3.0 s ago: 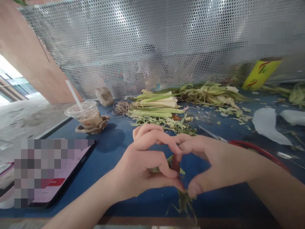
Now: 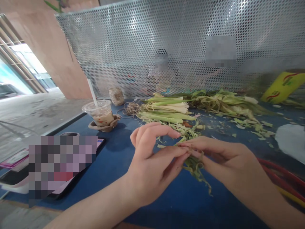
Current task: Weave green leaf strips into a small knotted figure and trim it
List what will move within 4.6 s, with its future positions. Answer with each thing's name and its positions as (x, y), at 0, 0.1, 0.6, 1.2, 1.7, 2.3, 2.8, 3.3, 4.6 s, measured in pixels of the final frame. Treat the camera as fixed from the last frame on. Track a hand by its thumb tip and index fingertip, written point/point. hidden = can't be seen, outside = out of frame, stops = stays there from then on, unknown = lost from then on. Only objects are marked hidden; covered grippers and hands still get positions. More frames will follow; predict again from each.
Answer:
woven green leaf figure: (189, 159) (189, 159) (189, 156) (191, 155) (199, 172) (199, 181) (194, 169) (206, 185) (209, 192)
left hand: (179, 151)/(185, 154) (180, 150)/(184, 154) (189, 147)/(186, 149) (189, 145)/(189, 150) (199, 163)/(194, 178) (202, 176)/(185, 186) (195, 161)/(198, 163) (200, 176)/(219, 180) (186, 168)/(189, 191)
right hand: (193, 152)/(182, 150) (192, 154)/(181, 150) (190, 146)/(184, 149) (197, 145)/(197, 146) (209, 157)/(210, 169) (204, 176)/(200, 183) (198, 161)/(200, 166) (195, 178)/(200, 173) (205, 192)/(202, 182)

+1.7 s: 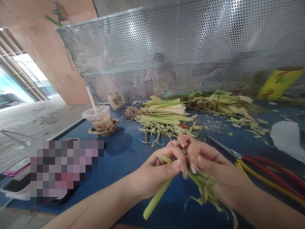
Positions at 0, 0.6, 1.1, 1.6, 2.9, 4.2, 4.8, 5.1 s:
woven green leaf figure: (188, 170) (188, 179) (185, 168) (195, 183) (200, 190) (182, 161) (184, 167) (184, 166)
left hand: (187, 162)/(184, 177) (188, 174)/(176, 185) (185, 161)/(187, 162) (190, 175)/(204, 177) (178, 168)/(181, 189) (175, 154)/(175, 162) (174, 155)/(182, 165) (174, 158)/(180, 166)
right hand: (196, 156)/(198, 167) (191, 174)/(190, 182) (188, 161)/(192, 166) (186, 177)/(190, 172) (195, 190)/(194, 181) (180, 160)/(182, 160) (181, 165)/(186, 165) (182, 159)/(186, 158)

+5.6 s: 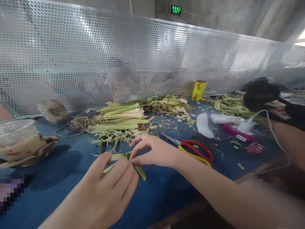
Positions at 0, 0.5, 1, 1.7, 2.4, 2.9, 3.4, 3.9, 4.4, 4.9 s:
woven green leaf figure: (128, 160) (131, 155) (125, 154) (124, 157) (121, 159) (122, 159) (125, 157) (124, 159) (124, 159) (119, 165)
left hand: (126, 178)/(132, 171) (130, 160)/(127, 152) (127, 157)/(129, 140) (124, 154)/(127, 156) (119, 154)/(120, 157) (121, 157)/(122, 157) (124, 155)/(127, 155) (121, 153)/(125, 157) (122, 148)/(122, 153) (120, 150)/(117, 158)
right hand: (131, 165)/(130, 163) (130, 154)/(132, 155) (133, 147)/(133, 150) (130, 152)/(134, 154) (131, 151)/(127, 142) (127, 154)/(126, 138) (129, 152)/(127, 132) (124, 156)/(126, 138) (124, 154)/(128, 136) (120, 162)/(125, 146)

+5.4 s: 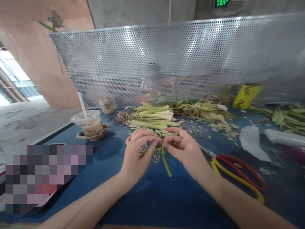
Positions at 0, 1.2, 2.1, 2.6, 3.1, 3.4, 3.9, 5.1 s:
woven green leaf figure: (158, 150) (174, 187) (163, 170) (166, 168) (169, 167) (169, 163) (165, 160) (163, 164)
left hand: (156, 141)/(159, 142) (172, 178)/(175, 188) (161, 158)/(147, 118) (164, 159)/(152, 120) (162, 160)/(156, 131) (165, 157)/(151, 120) (165, 150)/(151, 126) (163, 155)/(147, 127)
right hand: (162, 144)/(167, 130) (171, 182)/(152, 146) (162, 162)/(158, 155) (168, 163)/(157, 156) (163, 160)/(158, 154) (164, 156)/(160, 148) (167, 146)/(163, 135) (170, 152)/(156, 140)

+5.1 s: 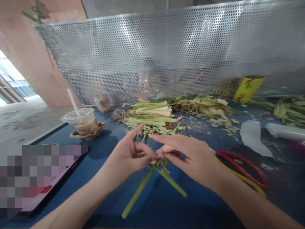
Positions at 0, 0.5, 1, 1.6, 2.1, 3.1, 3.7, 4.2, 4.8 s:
woven green leaf figure: (158, 164) (161, 161) (154, 160) (147, 162) (150, 158) (151, 161) (149, 140) (153, 142) (157, 151)
left hand: (158, 154)/(143, 125) (154, 161)/(155, 130) (156, 158)/(149, 119) (152, 153)/(142, 118) (149, 149)/(142, 113) (149, 153)/(139, 115) (139, 140)/(130, 109) (146, 146)/(153, 125) (152, 148)/(153, 149)
right hand: (165, 151)/(150, 139) (163, 155)/(155, 143) (166, 156)/(152, 143) (162, 157)/(150, 148) (162, 153)/(153, 145) (161, 162)/(155, 164) (167, 136)/(167, 136) (158, 144)/(164, 154) (159, 142)/(165, 157)

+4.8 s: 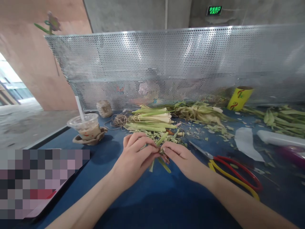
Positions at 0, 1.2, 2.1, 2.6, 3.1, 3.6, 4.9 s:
woven green leaf figure: (161, 155) (162, 159) (159, 168) (158, 169) (158, 157) (158, 157) (163, 159)
left hand: (157, 152)/(157, 153) (148, 150)/(154, 159) (155, 155)/(157, 160) (152, 153)/(158, 161) (151, 149)/(154, 153) (152, 147)/(154, 152) (153, 154)/(153, 155)
right hand: (163, 147)/(168, 160) (167, 145)/(174, 158) (166, 158)/(169, 162) (166, 163)/(170, 167) (168, 145)/(163, 143) (157, 161)/(156, 146) (165, 167)/(159, 141)

